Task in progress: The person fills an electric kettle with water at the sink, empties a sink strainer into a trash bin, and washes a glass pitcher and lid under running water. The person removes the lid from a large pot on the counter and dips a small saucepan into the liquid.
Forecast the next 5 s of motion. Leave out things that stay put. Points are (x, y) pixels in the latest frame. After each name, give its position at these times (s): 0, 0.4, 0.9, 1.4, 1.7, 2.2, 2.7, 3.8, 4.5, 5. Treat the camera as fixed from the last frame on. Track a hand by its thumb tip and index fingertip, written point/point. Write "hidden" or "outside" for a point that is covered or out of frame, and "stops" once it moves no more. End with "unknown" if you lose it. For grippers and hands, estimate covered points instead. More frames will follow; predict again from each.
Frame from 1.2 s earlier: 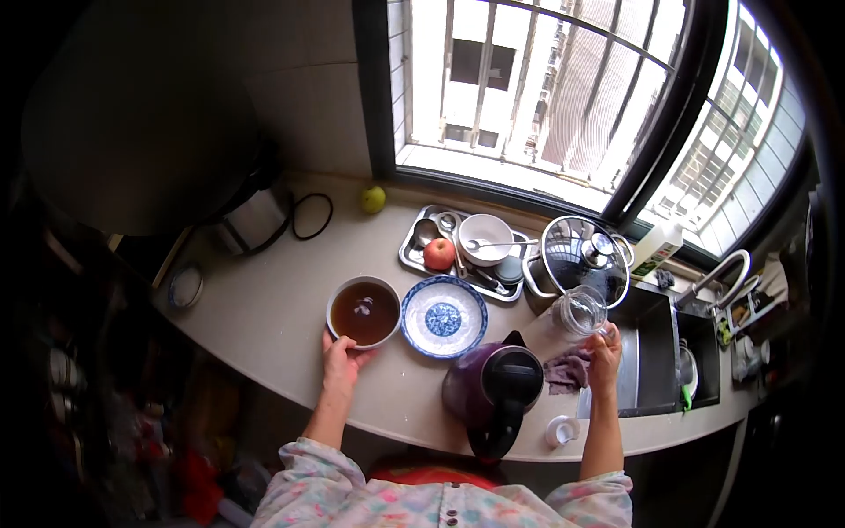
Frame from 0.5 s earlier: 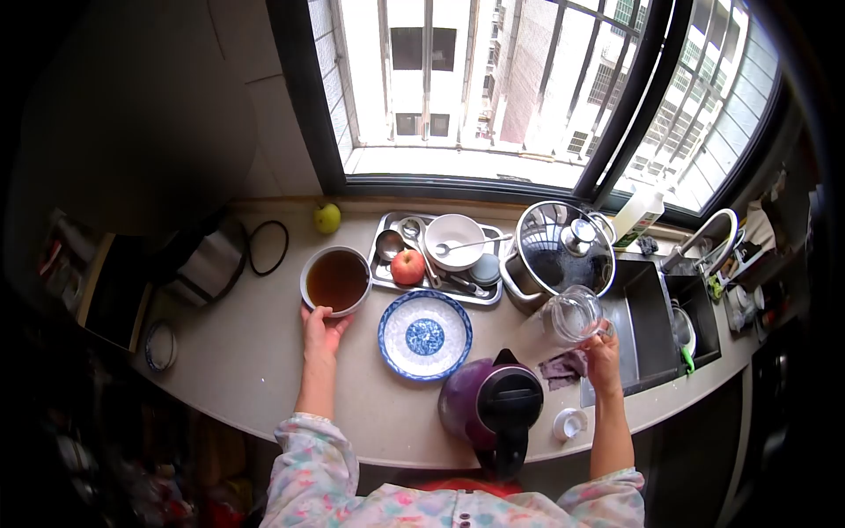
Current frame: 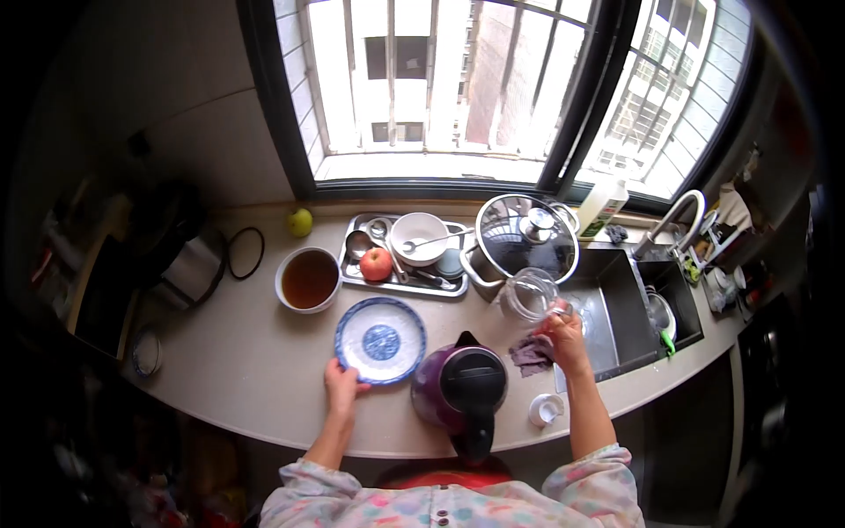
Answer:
blue and white plate: (380, 341) (332, 375) (325, 384) stops
purple electric kettle: (458, 388) (458, 388) (458, 388) (425, 377) (412, 349) (406, 329) stops
clear glass pitcher: (523, 302) (516, 304) (516, 307) (506, 314) (508, 327) (495, 351) stops
glass pot lid: (527, 239) (527, 239) (527, 239) (527, 239) (527, 239) (527, 239) (533, 229) (696, 336) (711, 337) (710, 337)
small steel saucepan with green handle: (657, 314) (657, 314) (657, 314) (657, 314) (657, 314) (657, 314) (657, 314) (657, 314) (667, 305) (658, 289)
left hand: (355, 370)/(353, 356) (312, 407)/(305, 395) (490, 463)/(464, 443) (416, 424)/(399, 418) (401, 390)/(386, 382) (402, 371)/(369, 351) (454, 454)/(434, 454) (624, 387)/(621, 379) (681, 333)/(670, 323) (679, 330)/(666, 322)
right hand: (550, 314)/(549, 304) (546, 314)/(543, 307) (545, 333)/(548, 321) (531, 337)/(536, 326) (532, 353)/(536, 336) (577, 306)/(575, 295) (541, 213)/(539, 197) (710, 329)/(712, 320) (719, 331)/(721, 323) (702, 321)/(703, 312)

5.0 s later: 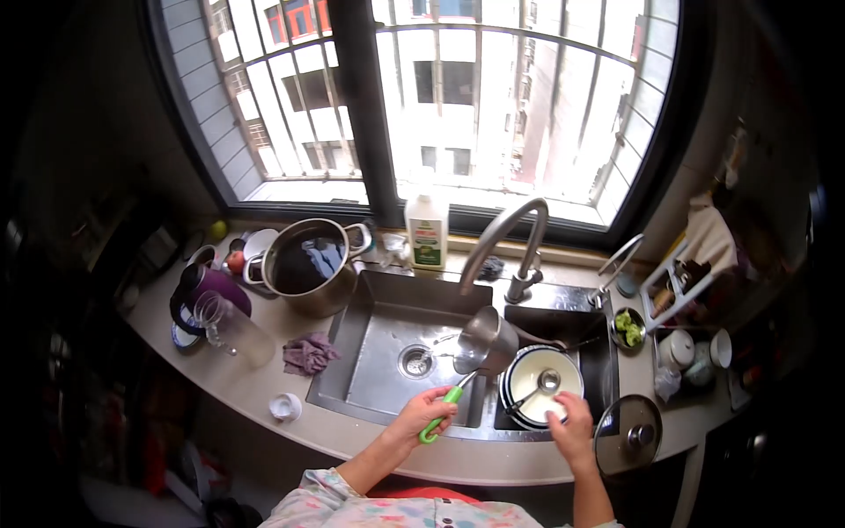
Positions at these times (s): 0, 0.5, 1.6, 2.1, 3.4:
clear glass pitcher: (235, 330) (235, 330) (223, 325) (211, 347) (196, 341)
small steel saucepan with green handle: (486, 343) (424, 352) (324, 239) (315, 246) (301, 256)
left hand: (455, 408)/(456, 390) (426, 425)/(427, 409) (208, 338)/(206, 344) (198, 358)/(193, 361) (201, 273)/(195, 267)
right hand: (550, 414)/(558, 400) (428, 417)/(417, 424) (306, 305)/(319, 309) (310, 295)/(321, 291) (268, 306)/(283, 293)

